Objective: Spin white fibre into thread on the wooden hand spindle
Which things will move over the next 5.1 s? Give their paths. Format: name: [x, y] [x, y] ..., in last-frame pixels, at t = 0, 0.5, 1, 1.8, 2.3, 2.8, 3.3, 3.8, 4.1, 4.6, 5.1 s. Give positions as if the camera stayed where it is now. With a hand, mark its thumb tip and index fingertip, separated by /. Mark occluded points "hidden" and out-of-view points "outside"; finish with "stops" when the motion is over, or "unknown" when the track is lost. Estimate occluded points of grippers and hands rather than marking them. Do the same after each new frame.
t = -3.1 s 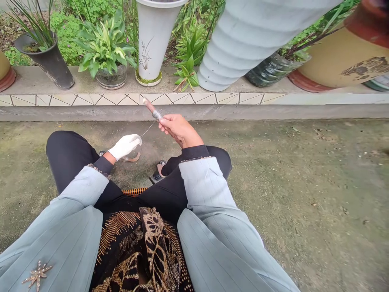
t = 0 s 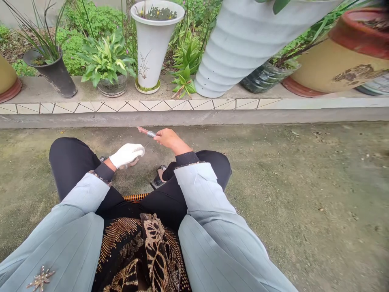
wooden hand spindle wound with thread: [152, 135] [147, 158] [157, 130] [163, 121] [152, 159] [162, 126] [148, 156] [155, 127] [150, 162] [147, 153] [152, 169]
curved wooden stick: [133, 163] [121, 171] [140, 166] [135, 169] [139, 173] stops
left hand: [143, 152]/[142, 156] [141, 148]/[139, 151] [147, 155]/[144, 161] [147, 155]/[145, 160] [138, 147]/[138, 151] [147, 154]/[144, 159] [139, 146]/[137, 150] [146, 152]/[144, 158] [141, 150]/[139, 154] [142, 161]/[140, 164] [151, 161]/[144, 166]
right hand: [155, 139]/[156, 142] [154, 163]/[149, 163] [159, 134]/[159, 137] [162, 127]/[162, 131] [155, 162]/[159, 163] [162, 130]/[163, 134] [153, 160]/[153, 162] [157, 133]/[156, 136] [153, 164]/[156, 166] [151, 156]/[155, 157] [160, 174]/[159, 171]

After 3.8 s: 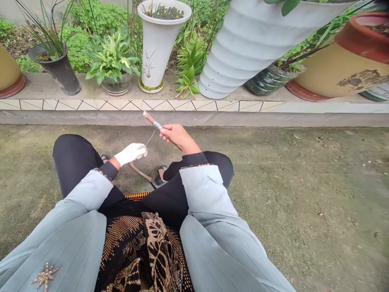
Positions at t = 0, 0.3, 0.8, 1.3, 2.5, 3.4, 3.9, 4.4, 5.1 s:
wooden hand spindle wound with thread: [158, 127] [152, 161] [149, 152] [154, 168] [156, 171] [149, 138] [143, 119] [145, 141] [162, 111]
curved wooden stick: [140, 172] [140, 172] [140, 172] [140, 172] [140, 172] [140, 172] [129, 161] [128, 159] [131, 161]
left hand: [148, 151]/[146, 156] [143, 148]/[141, 153] [144, 159]/[142, 162] [153, 160]/[147, 165] [153, 160]/[148, 166] [144, 158]/[140, 163] [139, 133]/[137, 142] [141, 142]/[137, 147] [146, 133]/[144, 140]
right hand: [160, 132]/[159, 135] [155, 163]/[157, 165] [153, 155]/[157, 156] [162, 173]/[161, 170] [166, 179]/[163, 172] [151, 144]/[154, 146] [148, 123]/[150, 127] [148, 143]/[150, 146] [163, 115]/[164, 124]

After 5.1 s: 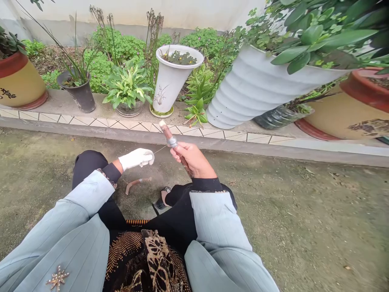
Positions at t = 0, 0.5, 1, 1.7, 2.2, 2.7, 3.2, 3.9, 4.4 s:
wooden hand spindle wound with thread: [172, 142] [156, 175] [171, 144] [152, 182] [162, 156] [162, 163] [163, 160] [170, 151] [148, 187]
curved wooden stick: [136, 182] [131, 180] [132, 179] [132, 178] [129, 188] [134, 184] [139, 186] [138, 184] [138, 183]
left hand: [154, 158]/[151, 165] [154, 165]/[148, 169] [150, 163]/[146, 168] [149, 168]/[145, 171] [151, 179]/[146, 182] [147, 164]/[145, 169] [149, 176]/[145, 179] [149, 172]/[144, 177] [146, 169]/[143, 173]
right hand: [173, 146]/[173, 153] [161, 177]/[163, 180] [171, 149]/[171, 153] [157, 187]/[157, 187] [163, 161]/[164, 164] [163, 169]/[161, 171] [164, 163]/[165, 166] [172, 155]/[172, 159] [153, 190]/[153, 192]

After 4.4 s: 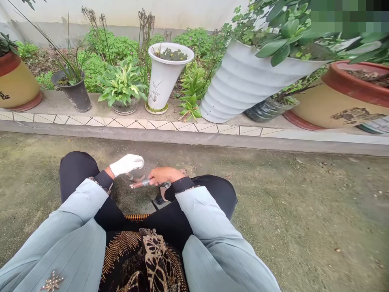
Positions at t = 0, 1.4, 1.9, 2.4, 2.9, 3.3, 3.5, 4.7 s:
wooden hand spindle wound with thread: [146, 182] [163, 149] [153, 174] [162, 151] [146, 177] [153, 154] [152, 155] [142, 186]
curved wooden stick: [136, 178] [124, 182] [122, 186] [124, 184] [127, 184] [131, 183] [131, 185] [137, 186]
left hand: [143, 164]/[140, 169] [145, 162]/[143, 166] [146, 168]/[143, 172] [148, 164]/[146, 169] [141, 161]/[139, 165] [143, 165]/[140, 169] [143, 166]/[140, 169] [141, 171]/[137, 174]
right hand: [151, 185]/[152, 187] [162, 153]/[164, 158] [156, 176]/[160, 177] [163, 154]/[163, 158] [150, 179]/[153, 180] [155, 159]/[157, 163] [154, 158]/[155, 162] [148, 187]/[151, 189]

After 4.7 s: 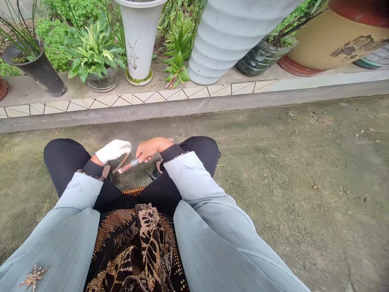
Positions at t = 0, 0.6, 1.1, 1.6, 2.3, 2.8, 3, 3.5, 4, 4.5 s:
wooden hand spindle wound with thread: [134, 163] [146, 118] [135, 167] [141, 129] [145, 130] [147, 131] [138, 161] [159, 112] [138, 169] [147, 127]
curved wooden stick: [123, 161] [120, 165] [128, 158] [126, 164] [127, 157] [138, 156] stops
left hand: [130, 149]/[128, 153] [139, 151]/[137, 156] [129, 143]/[129, 146] [137, 147]/[139, 147] [133, 142]/[135, 145] [133, 146]/[133, 149] [125, 142]/[126, 144] [135, 146]/[135, 150] [123, 140]/[126, 141] [136, 147]/[136, 151]
right hand: [140, 163]/[144, 164] [147, 122]/[148, 127] [141, 168]/[145, 168] [145, 135]/[145, 138] [146, 133]/[148, 139] [149, 135]/[152, 137] [144, 162]/[148, 164] [157, 116]/[159, 122] [144, 170]/[148, 170] [150, 131]/[152, 134]

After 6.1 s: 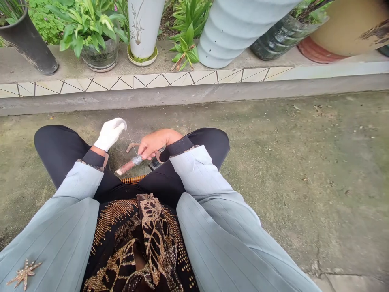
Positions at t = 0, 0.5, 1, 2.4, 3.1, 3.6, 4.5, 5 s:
wooden hand spindle wound with thread: [137, 160] [149, 111] [139, 153] [147, 110] [149, 147] [156, 103] [159, 102] [149, 136]
left hand: [122, 126]/[125, 128] [137, 136]/[137, 140] [137, 136]/[136, 139] [133, 130]/[134, 135] [133, 135]/[134, 136] [135, 134]/[136, 138] [133, 133]/[135, 137] [132, 133]/[133, 135]
right hand: [144, 163]/[149, 161] [150, 116]/[153, 120] [145, 156]/[152, 155] [146, 115]/[151, 121] [152, 150]/[157, 151] [153, 105]/[158, 113] [156, 105]/[160, 112] [153, 137]/[156, 140]

